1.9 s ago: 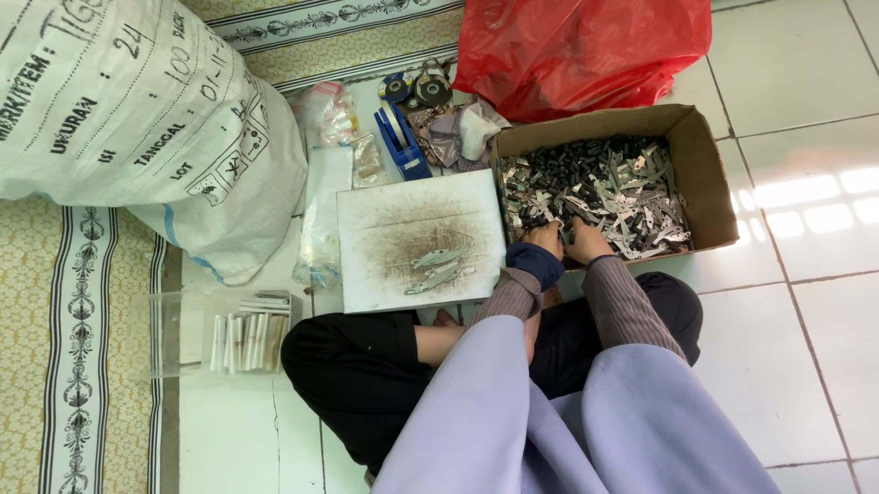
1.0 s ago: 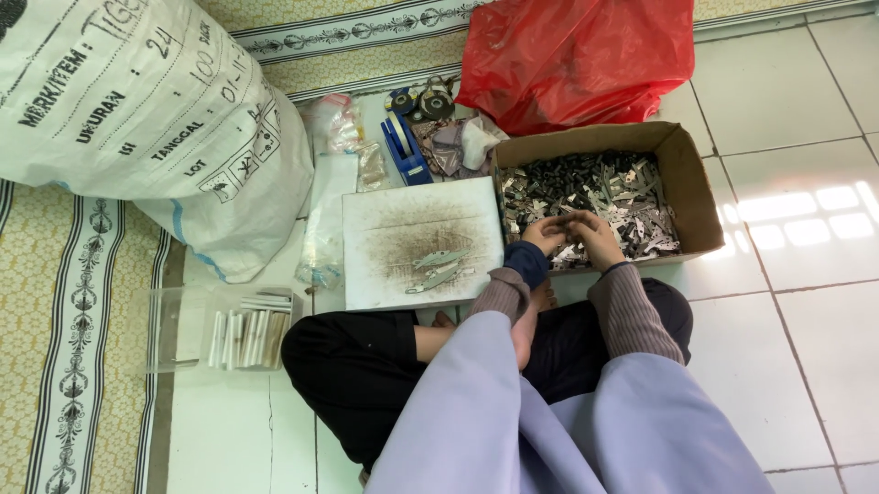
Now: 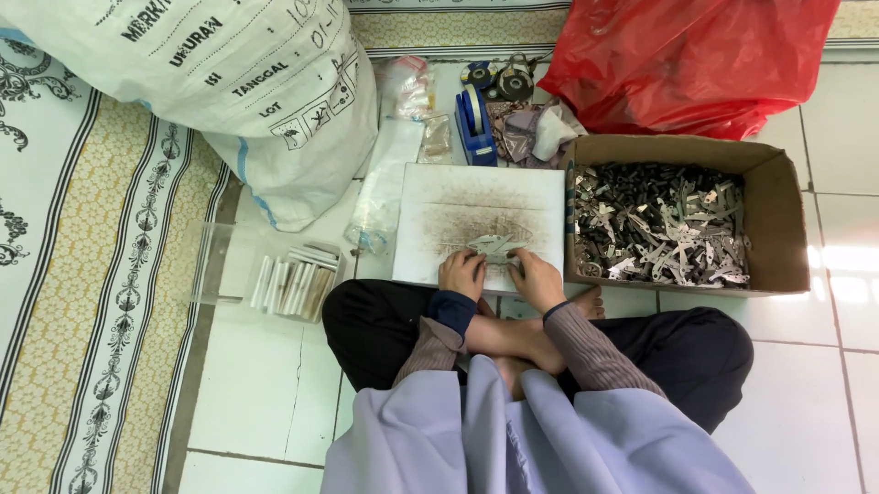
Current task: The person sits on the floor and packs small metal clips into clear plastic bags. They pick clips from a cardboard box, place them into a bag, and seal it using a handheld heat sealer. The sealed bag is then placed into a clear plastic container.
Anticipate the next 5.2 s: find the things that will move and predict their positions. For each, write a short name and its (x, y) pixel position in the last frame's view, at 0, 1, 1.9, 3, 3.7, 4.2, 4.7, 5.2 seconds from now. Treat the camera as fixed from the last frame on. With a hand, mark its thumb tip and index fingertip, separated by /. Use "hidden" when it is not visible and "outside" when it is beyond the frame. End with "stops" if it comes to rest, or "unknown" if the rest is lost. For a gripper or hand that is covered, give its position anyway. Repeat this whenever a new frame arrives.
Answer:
few flat metal clips: hidden (638, 242) (650, 221) (483, 248) hidden hidden hidden hidden
left hand: (484, 263)/(484, 256) (631, 249)/(629, 243) (637, 219)/(636, 214) (477, 253)/(471, 247) (482, 238)/(486, 217) (378, 215)/(346, 214) (367, 207)/(345, 205) (367, 221)/(359, 221)
right hand: (510, 268)/(509, 255) (641, 252)/(651, 244) (654, 228)/(664, 215) (495, 248)/(498, 244) (488, 239)/(486, 214) (487, 237)/(498, 207) (488, 233)/(499, 206) (485, 239)/(497, 213)

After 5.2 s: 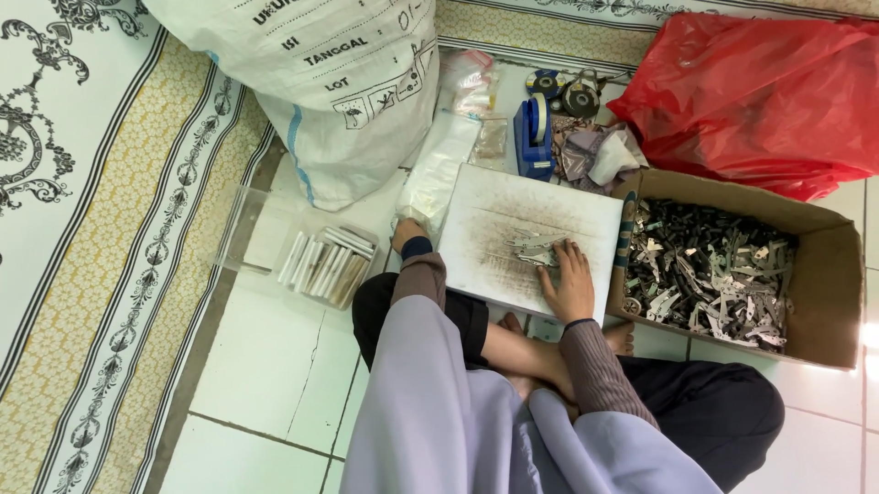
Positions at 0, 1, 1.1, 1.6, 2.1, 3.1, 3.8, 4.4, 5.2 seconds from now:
clear plastic bag: (426, 192) (542, 283) (536, 268) (520, 261) (527, 259) (483, 235) (505, 234) (506, 235) (486, 231)
small metal clip: hidden hidden hidden hidden hidden hidden (555, 260) (580, 256) (548, 272)
left hand: (414, 225)/(405, 224) (533, 267)/(532, 260) (509, 248)/(494, 247) (458, 238)/(451, 233) (450, 234)/(439, 223) (484, 251)/(482, 249) (509, 262)/(507, 258) (509, 262)/(507, 258) (525, 264)/(523, 263)
right hand: (538, 269)/(554, 244) (555, 284)/(564, 261) (557, 279)/(557, 274) (584, 268)/(579, 264) (596, 273)/(597, 280) (534, 273)/(536, 245) (561, 258)/(564, 258) (569, 259)/(576, 260) (533, 265)/(537, 258)

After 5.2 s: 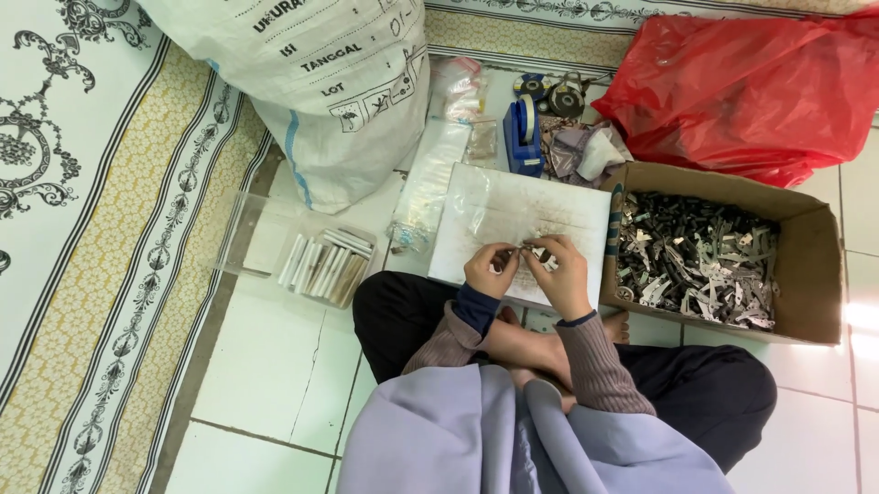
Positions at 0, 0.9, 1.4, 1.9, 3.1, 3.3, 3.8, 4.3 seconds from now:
clear plastic bag: (478, 220) (474, 236) (527, 240) (505, 239) (495, 243) (506, 237) (495, 241) (498, 243)
small metal clip: (540, 255) (530, 258) hidden hidden (567, 234) (587, 219) (590, 220) (577, 219)
left hand: (517, 250)/(515, 248) (480, 221)/(476, 222) (528, 248)/(525, 250) (529, 252)/(525, 253) (495, 228)/(490, 229) (521, 235)/(517, 236) (535, 245)/(532, 247) (542, 251)/(541, 251)
right hand: (524, 249)/(528, 242) (537, 278)/(535, 258) (565, 258)/(571, 237) (563, 232)/(557, 208) (567, 245)/(568, 236) (588, 235)/(590, 221) (589, 235)/(594, 223) (575, 226)/(577, 216)

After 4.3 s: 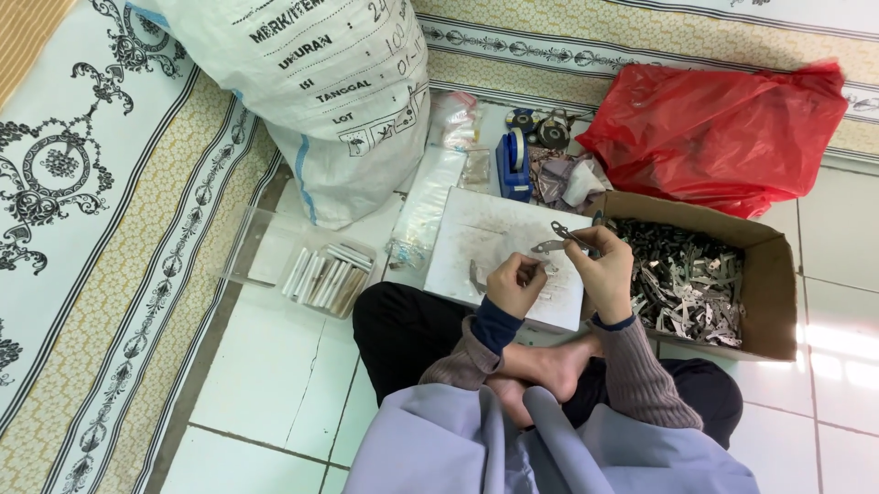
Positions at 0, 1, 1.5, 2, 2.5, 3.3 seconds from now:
clear plastic bag: (497, 258) (535, 264) (535, 264) (532, 260) (472, 207) (494, 218)
small metal clip: (571, 237) (560, 231) (555, 240) (548, 302) (533, 315) hidden
left hand: (539, 267)/(537, 266) (536, 245)/(531, 247) (533, 249)/(531, 245) (526, 240)/(525, 235) (472, 214)/(470, 213) (496, 225)/(493, 224)
right hand: (569, 243)/(571, 234) (560, 238)/(561, 228) (571, 240)/(564, 233) (560, 237)/(552, 229) (529, 321)/(531, 314) (515, 334)/(514, 333)

